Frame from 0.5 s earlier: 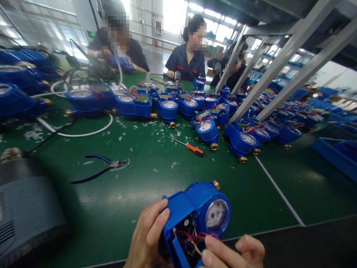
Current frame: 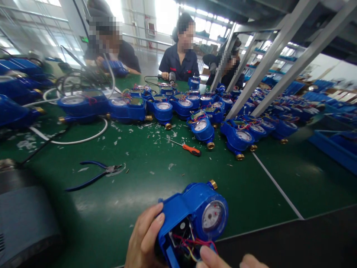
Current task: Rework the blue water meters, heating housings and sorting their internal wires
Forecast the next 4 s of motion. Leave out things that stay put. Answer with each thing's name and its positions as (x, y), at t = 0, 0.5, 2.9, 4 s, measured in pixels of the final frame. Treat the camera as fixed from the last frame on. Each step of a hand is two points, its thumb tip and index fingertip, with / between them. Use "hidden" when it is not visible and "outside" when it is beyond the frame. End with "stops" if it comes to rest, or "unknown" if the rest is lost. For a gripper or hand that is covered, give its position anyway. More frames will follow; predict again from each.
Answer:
bunch of red, yellow and white wires: hidden hidden (202, 258) (211, 255)
left hand: (170, 239)/(159, 219) (168, 245)/(167, 232) (180, 249)/(165, 228) (177, 241)/(161, 207)

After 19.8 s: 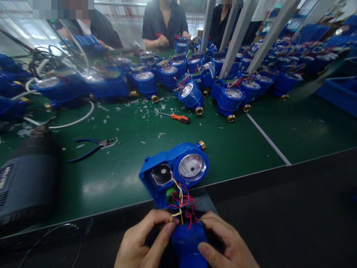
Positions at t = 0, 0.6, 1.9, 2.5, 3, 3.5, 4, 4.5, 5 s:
blue meter cover with circuit board: (189, 244) (189, 243) (192, 242) (181, 239) stops
left hand: (172, 227)/(172, 226) (169, 218)/(167, 208) (176, 228)/(176, 227) (178, 233)/(178, 236) (177, 239)/(182, 231) (177, 235)/(180, 235) (180, 238)/(191, 226) (185, 217)/(189, 208) (189, 211)/(186, 215)
right hand: (200, 246)/(190, 234) (204, 245)/(194, 238) (199, 232)/(192, 212) (184, 230)/(183, 233) (186, 226)/(191, 234) (193, 223)/(192, 227) (193, 222)/(187, 217) (185, 222)/(185, 232) (186, 222)/(187, 233)

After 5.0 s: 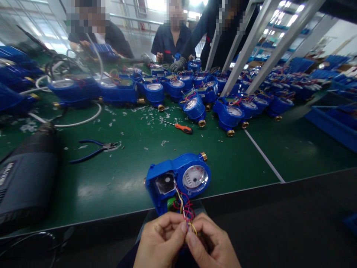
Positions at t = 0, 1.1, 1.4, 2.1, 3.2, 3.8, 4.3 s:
blue meter cover with circuit board: (187, 249) (187, 249) (187, 249) (187, 249) (187, 249) (187, 249) (193, 238)
left hand: (192, 222)/(188, 227) (186, 224)/(187, 229) (182, 228)/(183, 227) (179, 227)/(185, 221) (182, 214)/(180, 226) (184, 218)/(183, 231) (181, 219)/(183, 243)
right hand: (188, 233)/(187, 246) (193, 221)/(193, 240) (189, 227)/(191, 217) (194, 223)/(185, 214) (190, 209)/(186, 212) (187, 211)/(188, 212) (182, 256)/(185, 211)

